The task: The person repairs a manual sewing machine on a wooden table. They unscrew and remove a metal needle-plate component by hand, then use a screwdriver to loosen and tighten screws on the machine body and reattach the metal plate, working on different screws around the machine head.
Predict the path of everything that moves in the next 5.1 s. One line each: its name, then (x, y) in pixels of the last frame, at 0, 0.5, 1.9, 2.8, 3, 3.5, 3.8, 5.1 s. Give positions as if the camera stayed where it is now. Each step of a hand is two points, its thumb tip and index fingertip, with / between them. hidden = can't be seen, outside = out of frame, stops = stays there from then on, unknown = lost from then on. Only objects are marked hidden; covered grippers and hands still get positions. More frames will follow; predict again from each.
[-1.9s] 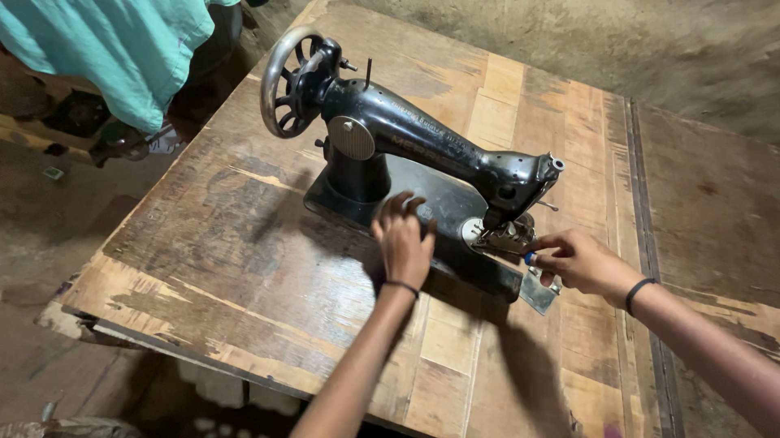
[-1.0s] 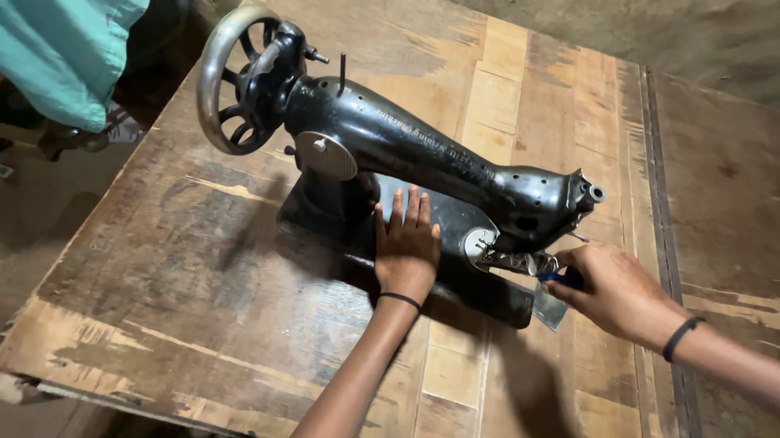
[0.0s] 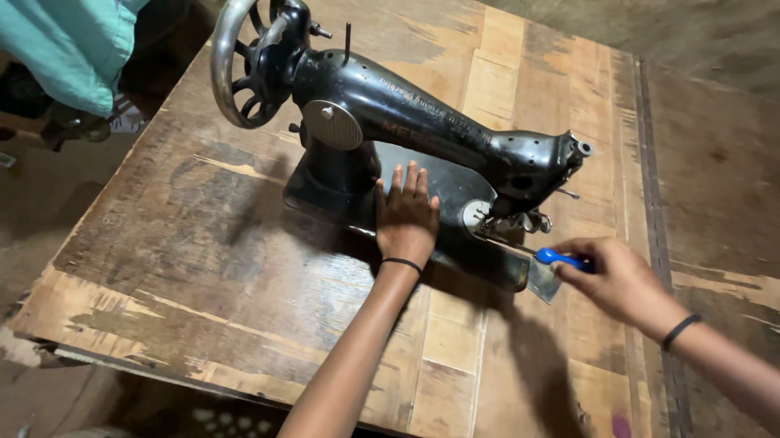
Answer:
blue-handled screwdriver: (544, 255) (526, 239) (530, 240) (538, 241) (539, 243) (522, 240) (534, 238) (484, 213)
left hand: (435, 200)/(420, 170) (439, 195)/(425, 167) (443, 201)/(428, 171) (441, 205)/(426, 175) (440, 206)/(425, 177) (438, 206)/(424, 175) (440, 203)/(432, 176) (458, 217)/(466, 204)
right hand: (556, 266)/(550, 258) (564, 255)/(531, 235) (574, 253)/(534, 236) (581, 259)/(533, 237) (586, 258)/(533, 238) (549, 256)/(538, 248) (568, 252)/(524, 233) (481, 217)/(493, 200)

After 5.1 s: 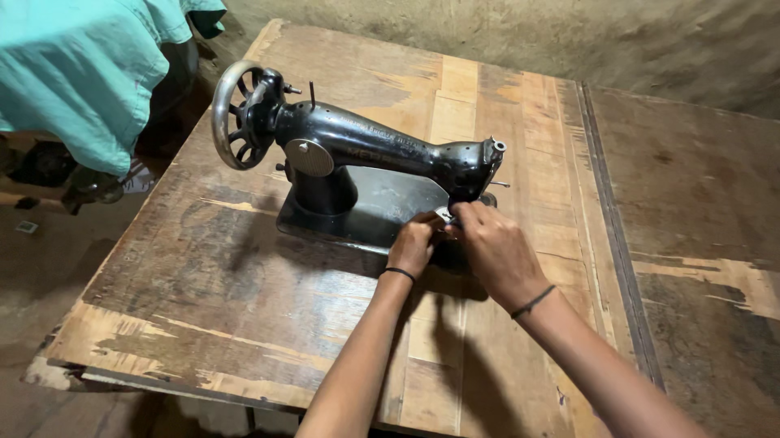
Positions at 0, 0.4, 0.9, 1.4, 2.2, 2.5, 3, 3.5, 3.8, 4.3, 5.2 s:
blue-handled screwdriver: (453, 223) (451, 218) (421, 222) (417, 213) stops
left hand: (441, 235)/(447, 223) (436, 234)/(445, 221) (437, 227)/(442, 229) (432, 226)/(437, 219) (428, 226)/(433, 215) (431, 225)/(435, 218) stops
right hand: (451, 226)/(460, 211) (447, 203)/(474, 200) (464, 221)/(479, 212) (463, 211)/(480, 194) (471, 210)/(471, 150) (459, 217)/(478, 140) (465, 208)/(477, 149) (472, 208)/(473, 134) (481, 209)/(476, 143) (455, 238)/(459, 151) (467, 196)/(461, 157)

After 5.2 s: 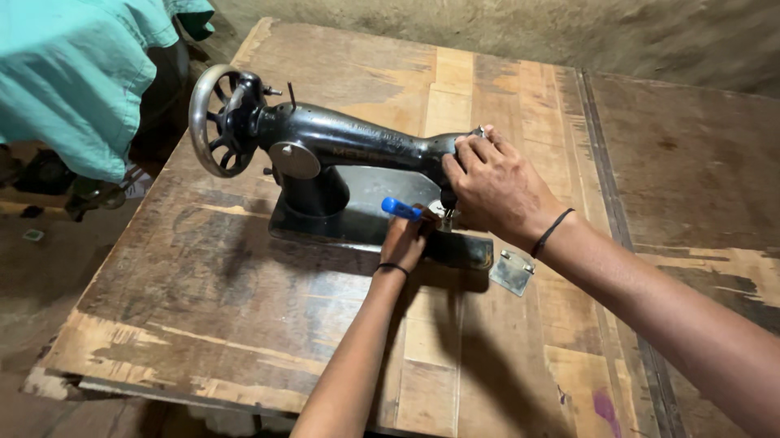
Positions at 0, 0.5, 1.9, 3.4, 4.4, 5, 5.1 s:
blue-handled screwdriver: (413, 214) (400, 200) hidden hidden (439, 214) (436, 207) (434, 207)
left hand: (431, 224)/(434, 218) (419, 223)/(425, 215) (431, 223)/(436, 216) (415, 218)/(418, 212) (426, 223)/(438, 212) (430, 223)/(434, 216) (430, 224)/(432, 216)
right hand: (462, 192)/(454, 153) (415, 212)/(395, 183) (443, 198)/(449, 199) (431, 207)/(430, 195) (443, 212)/(442, 202) (451, 195)/(456, 193) (448, 199)/(451, 194)

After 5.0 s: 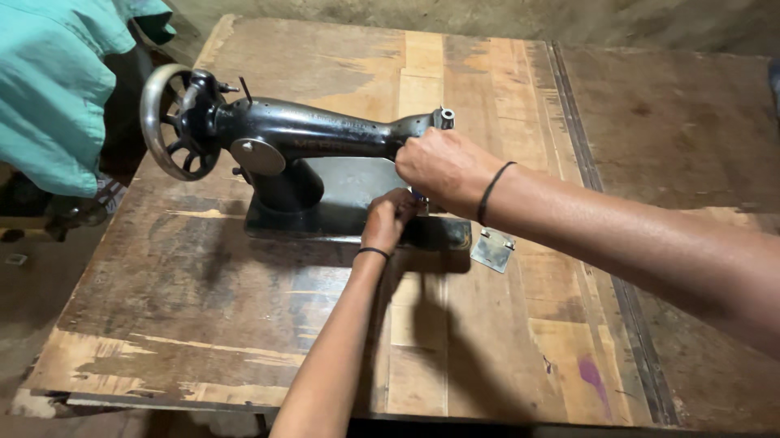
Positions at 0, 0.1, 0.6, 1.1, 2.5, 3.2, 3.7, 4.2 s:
blue-handled screwdriver: (416, 193) (413, 194) (403, 196) (380, 181) hidden (423, 181) hidden hidden
left hand: (414, 210)/(417, 202) (413, 211)/(414, 203) (412, 208)/(411, 200) (409, 209)/(406, 203) (410, 211)/(409, 204) (387, 207)/(407, 194) (394, 201)/(402, 193) (413, 209)/(410, 201)
right hand: (427, 180)/(432, 177) (425, 184)/(427, 178) (407, 180)/(408, 169) (373, 194)/(400, 171) (416, 186)/(414, 170) (426, 164)/(441, 153) (426, 192)/(420, 182) (405, 187)/(409, 173)

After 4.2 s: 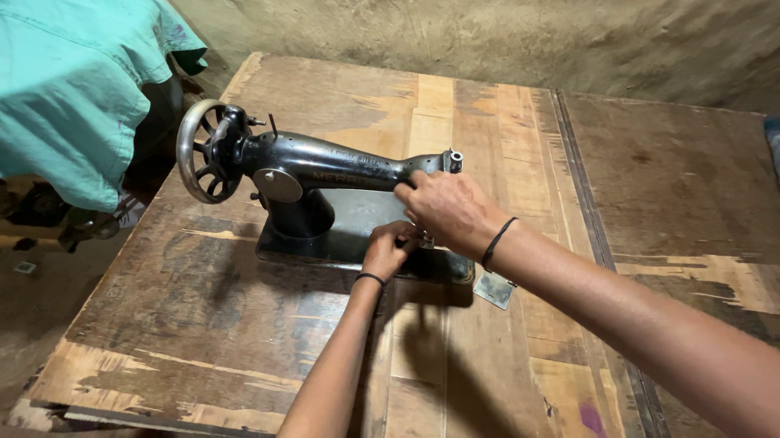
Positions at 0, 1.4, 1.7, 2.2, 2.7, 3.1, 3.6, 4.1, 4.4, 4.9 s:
right hand: (412, 219)/(417, 206) (436, 227)/(433, 223) (438, 227)/(431, 224) (437, 231)/(431, 228) (440, 230)/(431, 228) (438, 230)/(432, 225) (440, 232)/(434, 228) (437, 233)/(433, 230) (437, 237)/(432, 234) (426, 225)/(433, 215)

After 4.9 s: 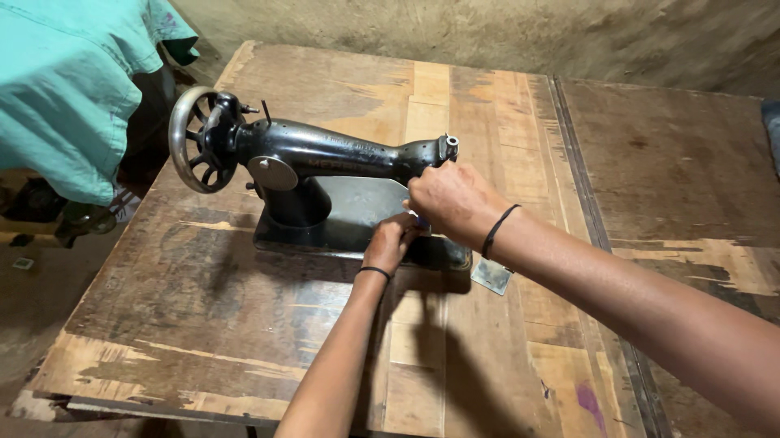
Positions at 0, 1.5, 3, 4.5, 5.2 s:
blue-handled screwdriver: (420, 224) hidden (426, 218) (514, 295) (510, 294)
right hand: (423, 212)/(430, 203) (425, 216)/(419, 197) (420, 225)/(420, 206) (547, 315)/(539, 312) (543, 316)/(536, 315)

